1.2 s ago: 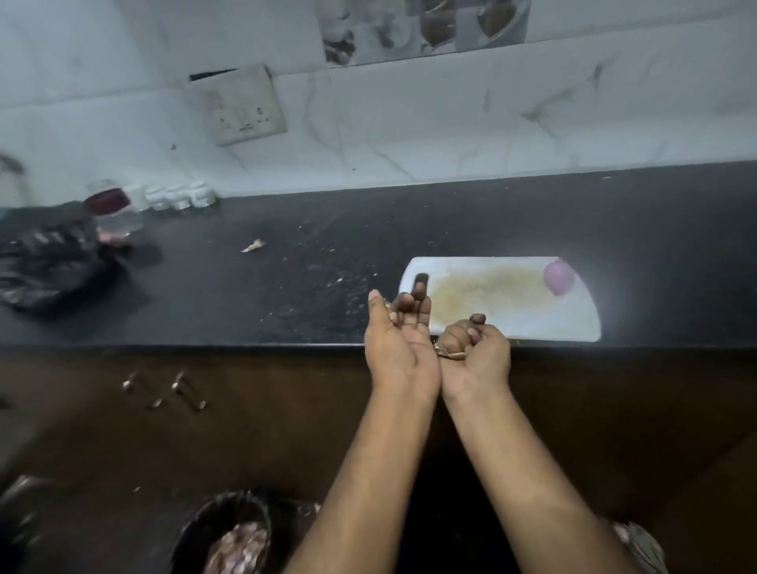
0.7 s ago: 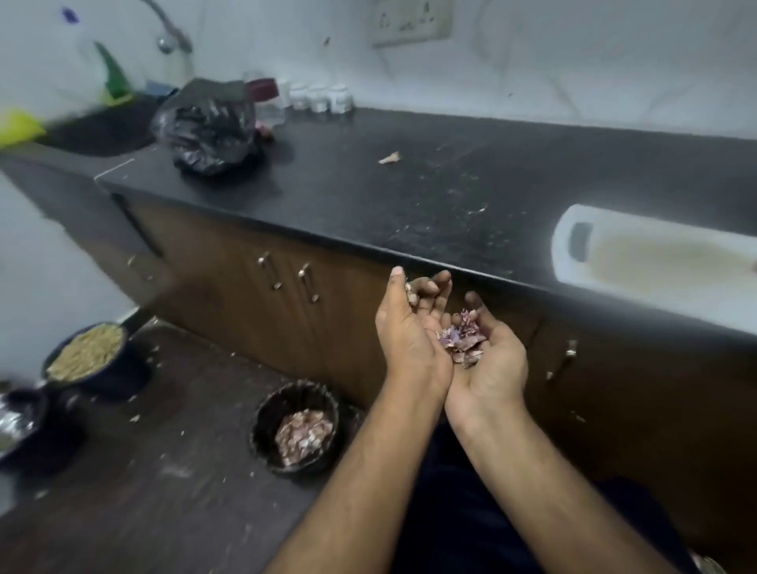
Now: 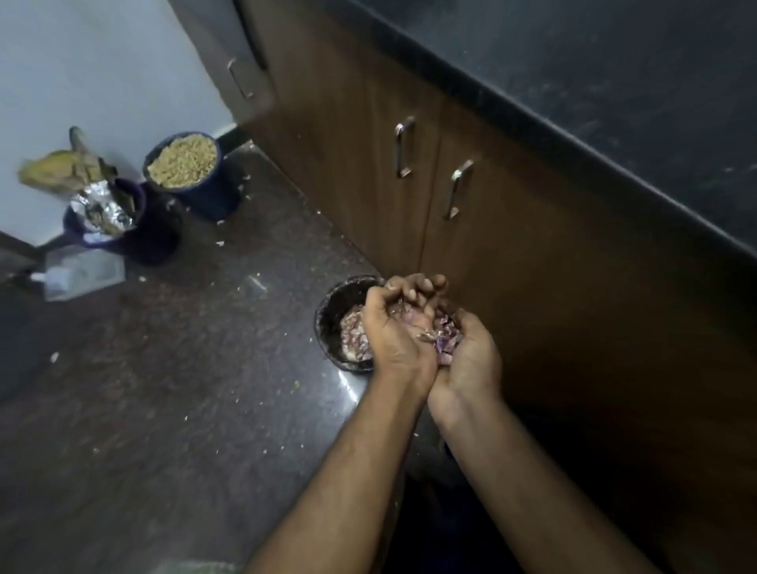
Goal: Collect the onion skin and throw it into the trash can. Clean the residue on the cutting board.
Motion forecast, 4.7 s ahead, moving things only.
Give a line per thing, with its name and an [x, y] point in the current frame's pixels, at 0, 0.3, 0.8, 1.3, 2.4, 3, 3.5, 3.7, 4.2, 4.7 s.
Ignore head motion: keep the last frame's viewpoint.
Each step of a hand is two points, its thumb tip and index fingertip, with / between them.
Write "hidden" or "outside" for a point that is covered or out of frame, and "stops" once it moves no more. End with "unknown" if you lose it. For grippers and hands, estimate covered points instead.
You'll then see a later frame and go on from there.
bunch of onion skins: [442, 335] [392, 321] [355, 303] hidden hidden hidden hidden hidden hidden hidden
left hand: [407, 288]/[413, 300] [355, 278]/[373, 270] [278, 292]/[314, 280] [314, 313]/[359, 289] unknown
right hand: [440, 309]/[430, 295] [396, 300]/[381, 285] [398, 263]/[368, 287] [473, 283]/[421, 295] unknown

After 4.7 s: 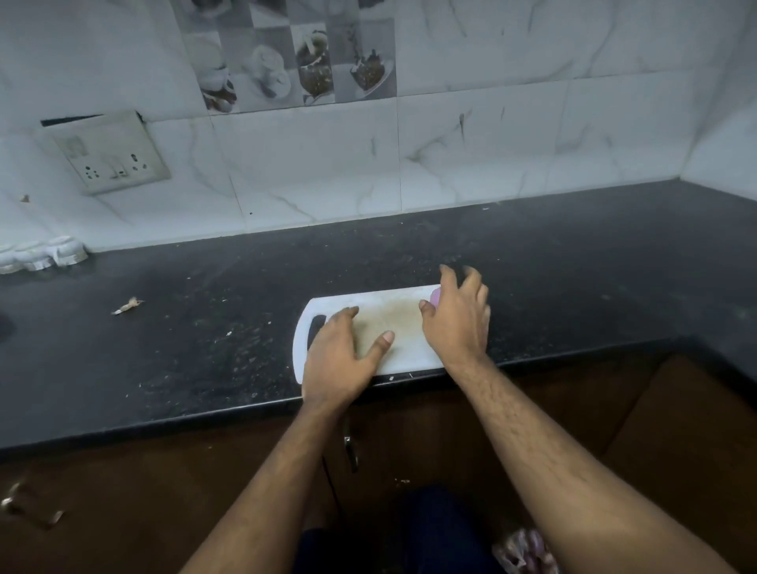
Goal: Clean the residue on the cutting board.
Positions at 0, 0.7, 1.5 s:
peeled purple onion: [436, 297] [391, 310] [394, 299]
right hand: [424, 302]/[446, 268] [382, 318]/[394, 298] [380, 303]/[401, 287]

